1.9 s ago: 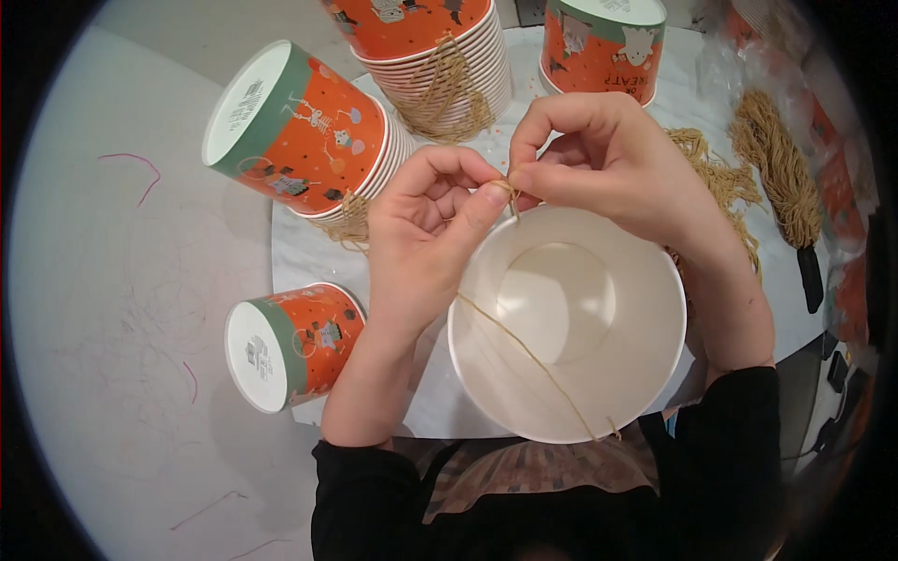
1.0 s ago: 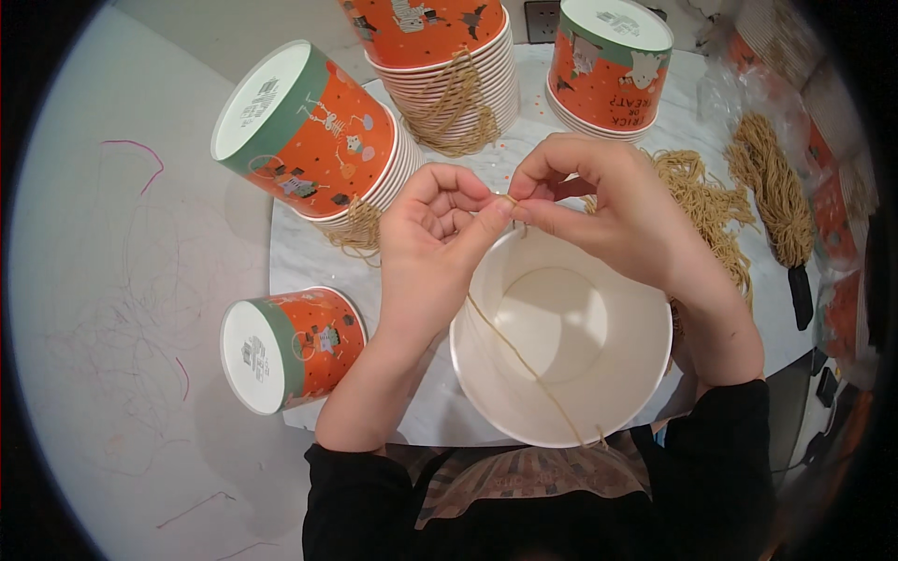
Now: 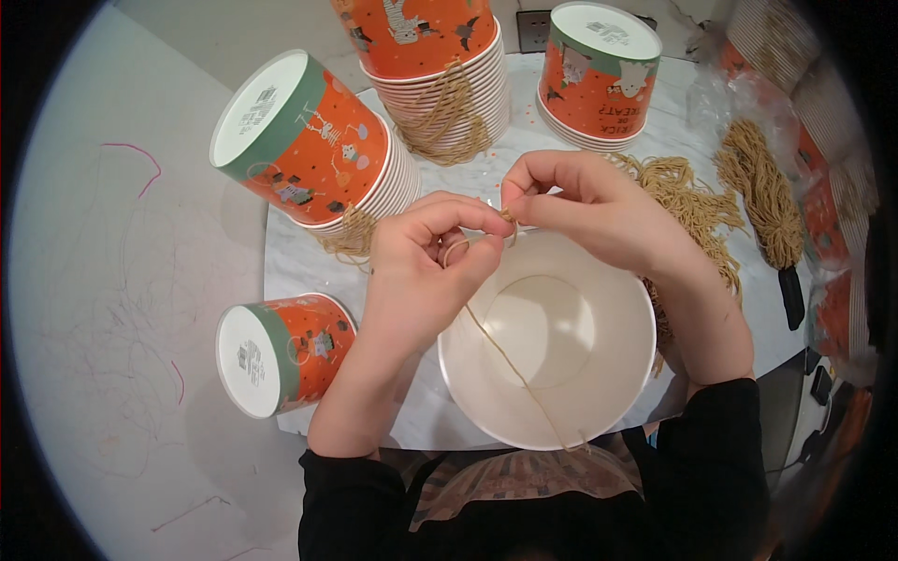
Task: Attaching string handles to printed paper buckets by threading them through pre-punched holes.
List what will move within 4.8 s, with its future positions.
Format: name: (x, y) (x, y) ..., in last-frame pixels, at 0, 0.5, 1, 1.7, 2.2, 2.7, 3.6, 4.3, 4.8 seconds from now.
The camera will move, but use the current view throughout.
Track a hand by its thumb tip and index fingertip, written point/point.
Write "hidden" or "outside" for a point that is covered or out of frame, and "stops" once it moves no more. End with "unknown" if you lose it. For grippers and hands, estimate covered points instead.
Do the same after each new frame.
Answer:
orange printed paper bucket: (547, 338) (542, 339) (543, 339) (547, 339) (553, 356) (549, 358) (548, 358) stops
tan string handle: (494, 344) (488, 342) (487, 341) (477, 340) (482, 357) (483, 354) (491, 340) (480, 347) (475, 347)
left hand: (494, 241)/(501, 229) (490, 227)/(489, 225) (490, 216)/(494, 223) (466, 218)/(460, 226) (476, 237)/(476, 242) (476, 220)/(478, 235) (476, 218)/(442, 181) (443, 218)/(417, 191) (432, 228)/(412, 203)
right hand: (517, 214)/(519, 221) (515, 221)/(517, 222) (509, 215)/(515, 214) (525, 231)/(539, 222) (544, 253)/(561, 245) (524, 243)/(540, 242) (486, 230)/(484, 236) (505, 236)/(503, 236) (508, 240)/(506, 245)

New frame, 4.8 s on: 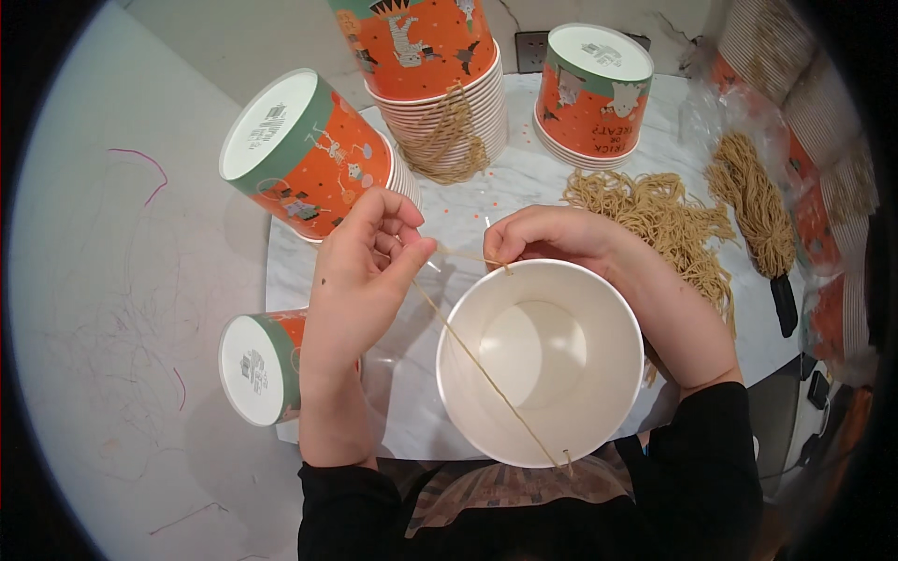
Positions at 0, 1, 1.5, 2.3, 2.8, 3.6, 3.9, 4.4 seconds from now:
orange printed paper bucket: (539, 362) (550, 364) (566, 343) (358, 132) (245, 101) (320, 144) (320, 145) (309, 151)
tan string handle: (473, 358) (489, 371) (497, 329) (418, 427) (291, 196) (351, 235) (349, 241) hidden
left hand: (433, 244)/(413, 220) (453, 291)/(447, 260) (529, 447)/(563, 413) (127, 232)/(199, 148) (220, 192)/(226, 174) (308, 220)/(295, 195) (316, 224)/(303, 196) (294, 255)/(266, 214)
right hand: (504, 256)/(503, 261) (523, 257)/(521, 262) (630, 205)/(621, 189) (504, 139)/outside (235, 157)/(252, 1) (321, 195)/(339, 58) (330, 197)/(347, 60) (359, 216)/(342, 76)

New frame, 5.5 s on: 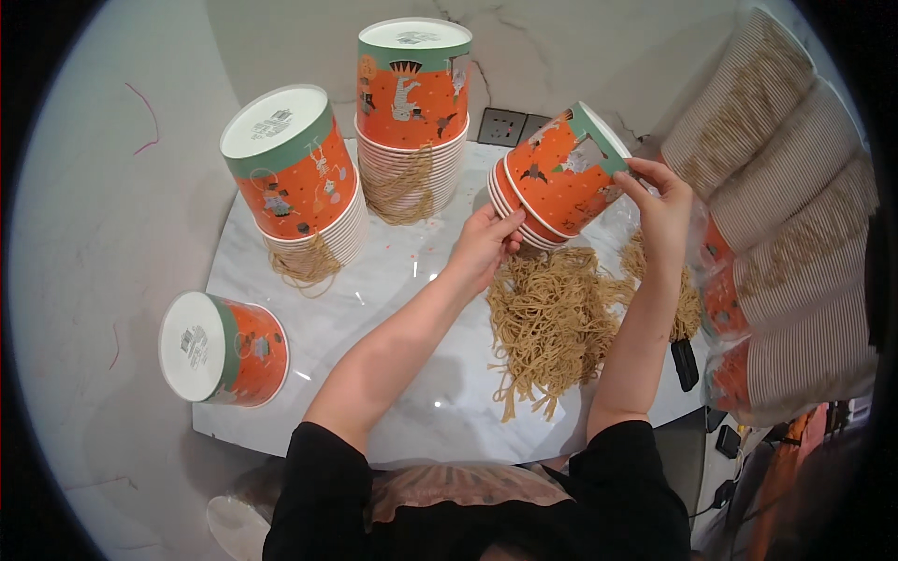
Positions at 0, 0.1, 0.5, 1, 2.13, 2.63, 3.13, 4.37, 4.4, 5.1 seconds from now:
orange printed paper bucket: (567, 170) (581, 166) (712, 107) (618, 166) (378, 309) stops
short stack of paper buckets: (535, 215) (536, 214) (542, 170) (529, 167) stops
tan string handle: hidden hidden hidden hidden hidden (538, 284) (547, 262) (492, 255) (495, 257) (430, 331)
left hand: (521, 211)/(520, 209) (522, 210)/(522, 211) (506, 191)/(507, 201) (480, 322)/(489, 295) (358, 558)/(378, 497) unknown
right hand: (619, 176)/(625, 161) (634, 173)/(641, 159) (767, 213)/(776, 203) (683, 206)/(689, 191) (569, 250)/(569, 245) (550, 288)/(546, 281) (557, 258)/(558, 252) (631, 252)/(629, 238) (629, 257)/(628, 241) (446, 347)/(440, 328)

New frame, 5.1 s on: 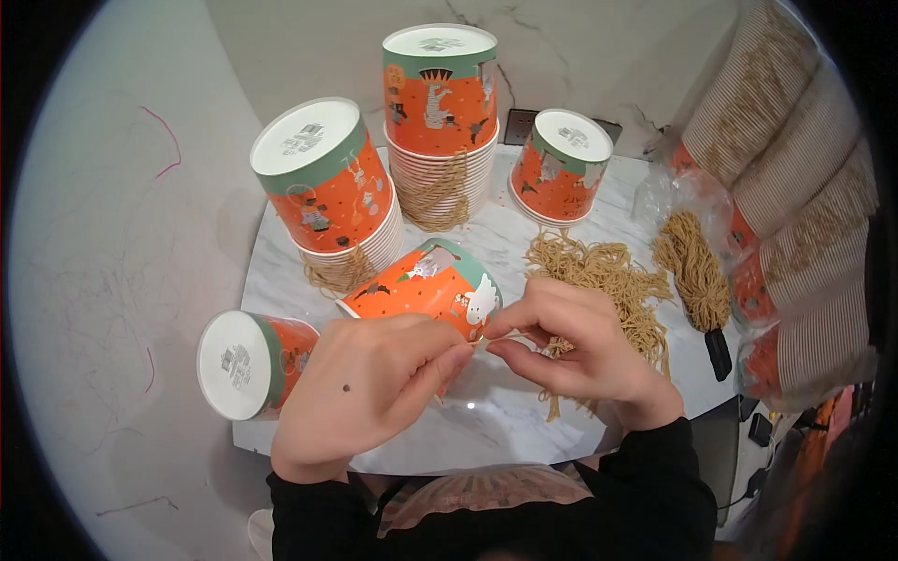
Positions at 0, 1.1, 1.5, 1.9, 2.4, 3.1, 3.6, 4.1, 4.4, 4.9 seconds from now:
orange printed paper bucket: (428, 295) (428, 295) (441, 288) (463, 275) (500, 230) (484, 250) (485, 251) (485, 266) (517, 269) (521, 271)
tan string handle: (484, 338) (523, 344) (495, 311) (501, 276) (518, 277) (534, 271) (532, 272) (517, 273) (521, 276) (522, 280)
left hand: (454, 354)/(449, 360) (392, 327)/(378, 340) (423, 299)/(382, 305) (461, 314)/(459, 251) (465, 300)/(466, 212) (508, 336)/(509, 249) (515, 326)/(514, 252) (491, 274)/(504, 248) (511, 289)/(514, 263) (489, 275)/(494, 279)
right hand: (500, 352)/(495, 335) (518, 357)/(509, 343) (507, 314)/(505, 307) (510, 277)/(510, 266) (530, 276)/(537, 267) (549, 276)/(554, 264) (544, 280)/(553, 268) (534, 284)/(540, 272) (534, 282)/(543, 267) (526, 296)/(528, 278)

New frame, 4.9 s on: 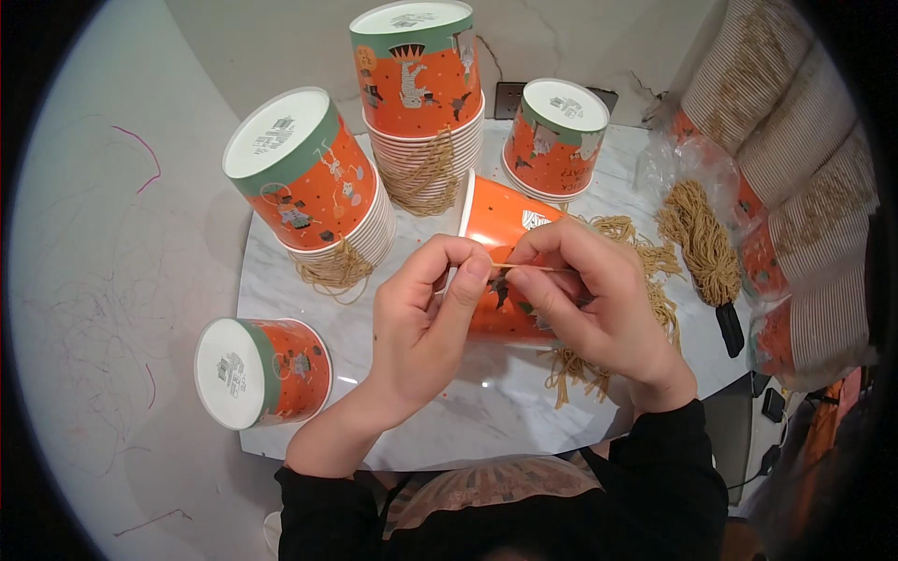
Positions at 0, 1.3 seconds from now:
orange printed paper bucket: (516, 255) (488, 239)
tan string handle: (516, 266) (535, 256)
left hand: (479, 264)/(486, 267) (497, 291)/(502, 225)
right hand: (521, 283)/(523, 263) (537, 266)/(545, 252)

